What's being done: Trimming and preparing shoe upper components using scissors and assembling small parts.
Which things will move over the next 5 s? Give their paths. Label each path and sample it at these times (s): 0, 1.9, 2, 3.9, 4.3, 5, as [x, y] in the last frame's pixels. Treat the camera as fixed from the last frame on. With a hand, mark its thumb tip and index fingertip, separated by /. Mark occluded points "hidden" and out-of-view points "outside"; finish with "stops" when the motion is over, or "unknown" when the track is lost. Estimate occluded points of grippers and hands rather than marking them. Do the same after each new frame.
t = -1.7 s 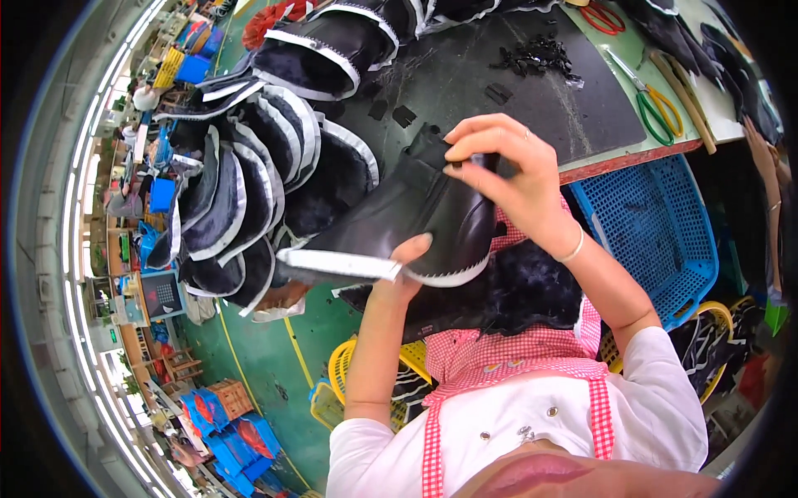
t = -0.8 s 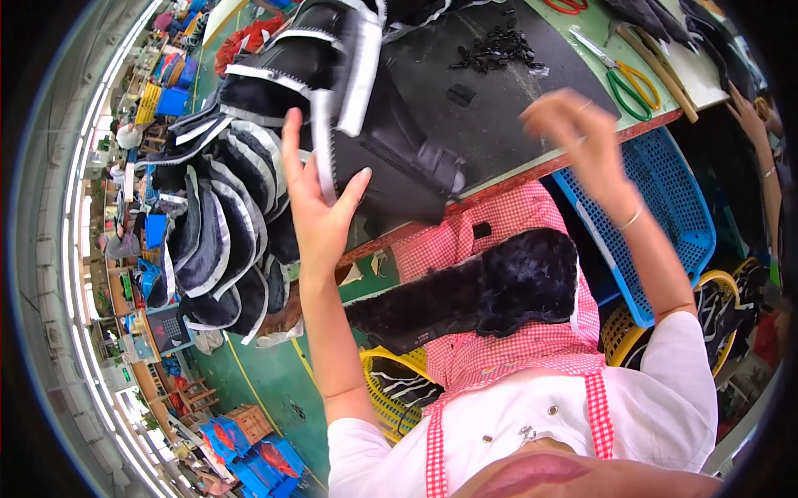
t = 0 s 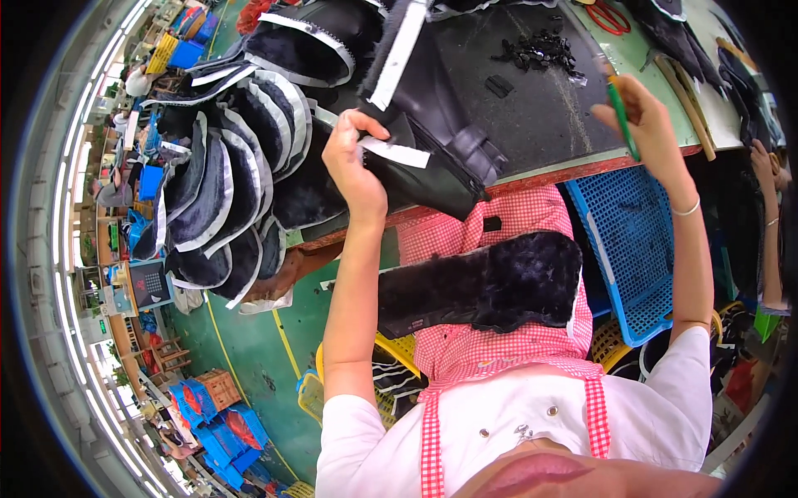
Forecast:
black leather boot upper with white trim: [418, 124] [358, 111] [329, 111] hidden hidden hidden
green and yellow handled scissors: [616, 97] [641, 102] [642, 101] [657, 112] stops
nested stack of black leather boot uppers: [330, 31] [330, 31] [330, 31] hidden [306, 485] [395, 392]
left hand: [355, 128]/[377, 135] [415, 174]/[393, 185] [395, 163]/[373, 179] unknown
right hand: [599, 113]/[610, 100] [650, 103]/[660, 87] [648, 100]/[659, 83] unknown

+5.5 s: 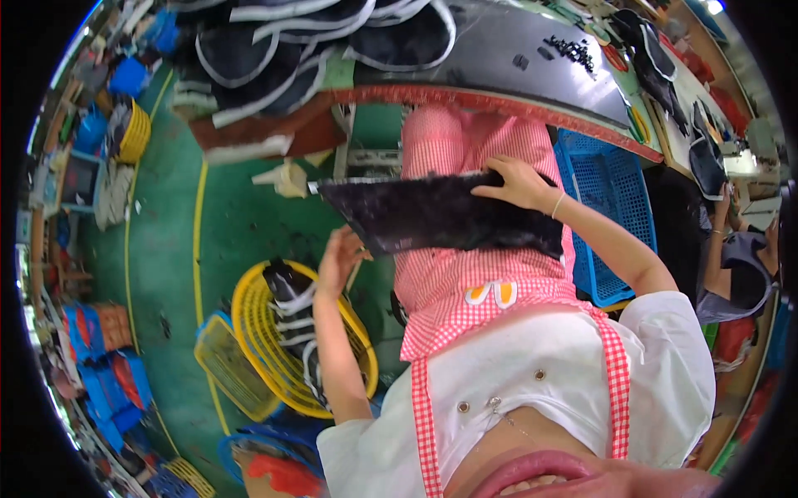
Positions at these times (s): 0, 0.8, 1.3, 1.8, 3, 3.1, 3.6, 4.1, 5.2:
bunch of flat fur-lined boot uppers: hidden outside outside outside outside outside outside [508, 20] [504, 186]
bunch of flat fur-lined boot uppers: hidden [408, 26] [408, 26] [408, 26] [408, 26] [408, 26] [408, 26] [408, 26] outside
left hand: [335, 233]/[357, 224] outside outside outside outside outside outside outside [470, 199]/[490, 166]
right hand: [480, 192]/[492, 174] outside outside outside outside outside outside outside outside

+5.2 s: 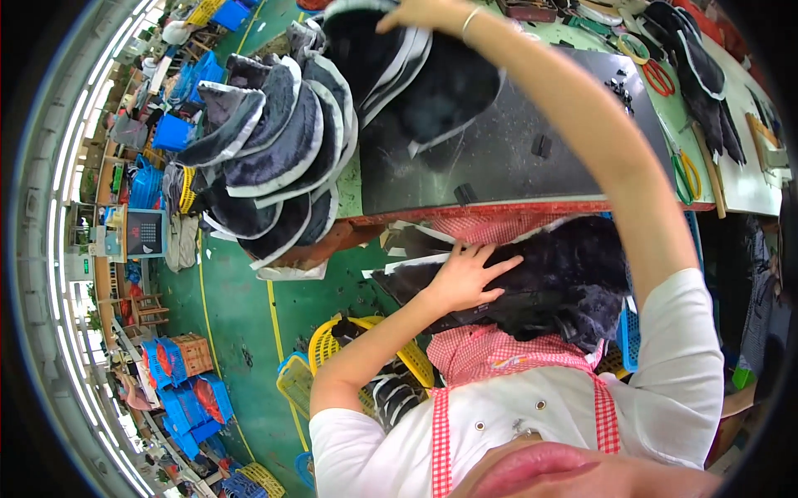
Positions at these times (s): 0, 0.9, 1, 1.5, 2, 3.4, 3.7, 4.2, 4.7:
bunch of flat fur-lined boot uppers: [411, 72] [525, 277] [518, 274] [563, 317] stops
black leather boot upper with white trim: hidden [526, 262] [523, 260] [542, 271] [559, 263] [563, 284] stops
left hand: [503, 290]/[523, 258] [409, 331]/[393, 300] [410, 336]/[382, 295] [558, 244]/[545, 214] [511, 232]/[511, 218] [581, 248]/[575, 248] [577, 245]/[571, 246] [569, 233]/[565, 236] [561, 229]/[558, 227]
right hand: [390, 28]/[398, 6] [606, 231]/[601, 203] [612, 219]/[614, 184] [539, 260]/[531, 239] [594, 114]/[596, 105] [592, 244]/[601, 226] [590, 243]/[600, 221] [630, 291]/[629, 293] [613, 300]/[619, 292]

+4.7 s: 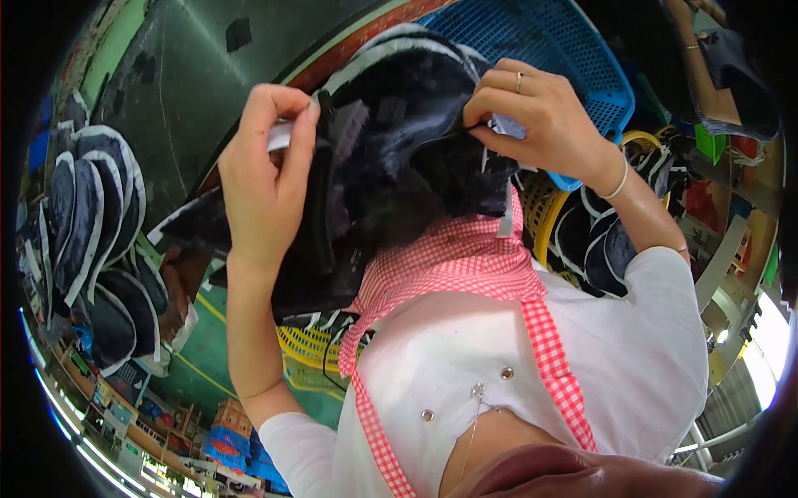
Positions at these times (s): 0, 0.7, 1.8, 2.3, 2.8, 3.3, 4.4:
black leather boot upper with white trim: [374, 162] [322, 209] [317, 219] [319, 224] [313, 225] [277, 224] [210, 128]
left hand: [309, 111]/[303, 113] [276, 115]/[290, 111] [300, 145]/[312, 129] [313, 154]/[321, 138] [292, 115]/[306, 122] [195, 113]/[193, 123] [256, 147]/[281, 133]
right hand: [482, 134]/[481, 121] [355, 143]/[329, 121] [339, 149]/[339, 96] [344, 151]/[347, 108] [330, 151]/[312, 136] [310, 173]/[278, 154] [250, 89]/[251, 68]

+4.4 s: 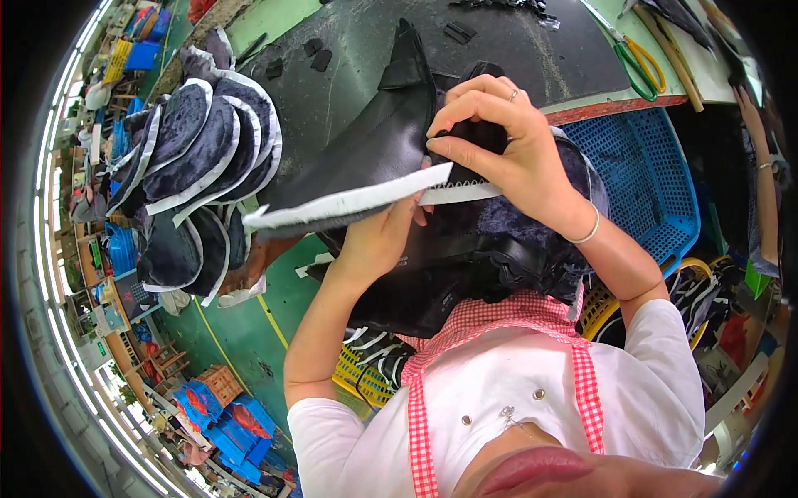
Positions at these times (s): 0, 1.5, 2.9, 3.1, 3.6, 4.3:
green and yellow handled scissors: [628, 52] [628, 52] [514, 125] [521, 131] [629, 39] [656, 92]
black leather boot upper with white trim: [387, 149] [362, 86] [384, 214] [389, 218] [281, 47] hidden
left hand: [416, 183]/[433, 179] [357, 71]/[326, 20] [372, 150]/[368, 99] [379, 152]/[372, 94] [280, 30]/[236, 16] outside
right hand: [443, 142]/[450, 126] [587, 62]/[582, 43] [529, 191]/[549, 127] [537, 195]/[561, 134] [613, 46]/[622, 54] [510, 227]/[485, 196]

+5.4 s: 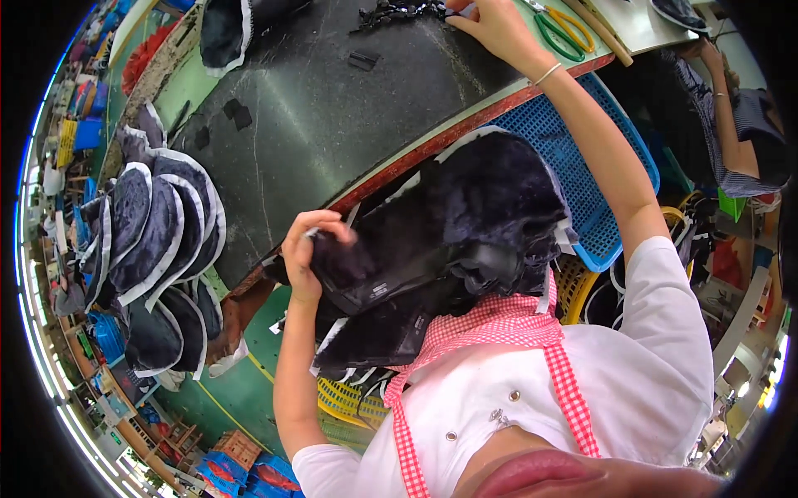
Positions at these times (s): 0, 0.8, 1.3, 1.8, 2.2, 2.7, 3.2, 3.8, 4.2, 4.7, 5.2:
black fur-lined boot upper with white trim: [439, 222] [419, 249] [413, 257] [419, 265] [430, 267] [448, 261] [441, 256] [456, 229] [454, 232] [433, 262] [410, 271]
small black zipper slider: hidden [462, 193] [466, 186] [472, 177] [478, 168] [457, 200] [439, 207] [418, 203] [400, 194] [398, 204] [390, 211]
left hand: [304, 240]/[327, 216] [343, 216]/[353, 206] [314, 256]/[313, 252] [390, 268]/[403, 230] [426, 248]/[420, 234] [449, 227]/[441, 220] [434, 221]/[429, 218] [414, 210]/[410, 212] [398, 201]/[395, 200] [395, 211]/[394, 208] [383, 219]/[399, 206]
right hand: [458, 14]/[459, 7] [470, 192]/[466, 188] [480, 191]/[470, 181] [478, 186]/[478, 177] [485, 174]/[473, 166] [470, 210]/[469, 193] [486, 202]/[485, 182] [512, 165]/[507, 157] [510, 170]/[507, 158] [470, 212]/[467, 192] [438, 227]/[435, 198]

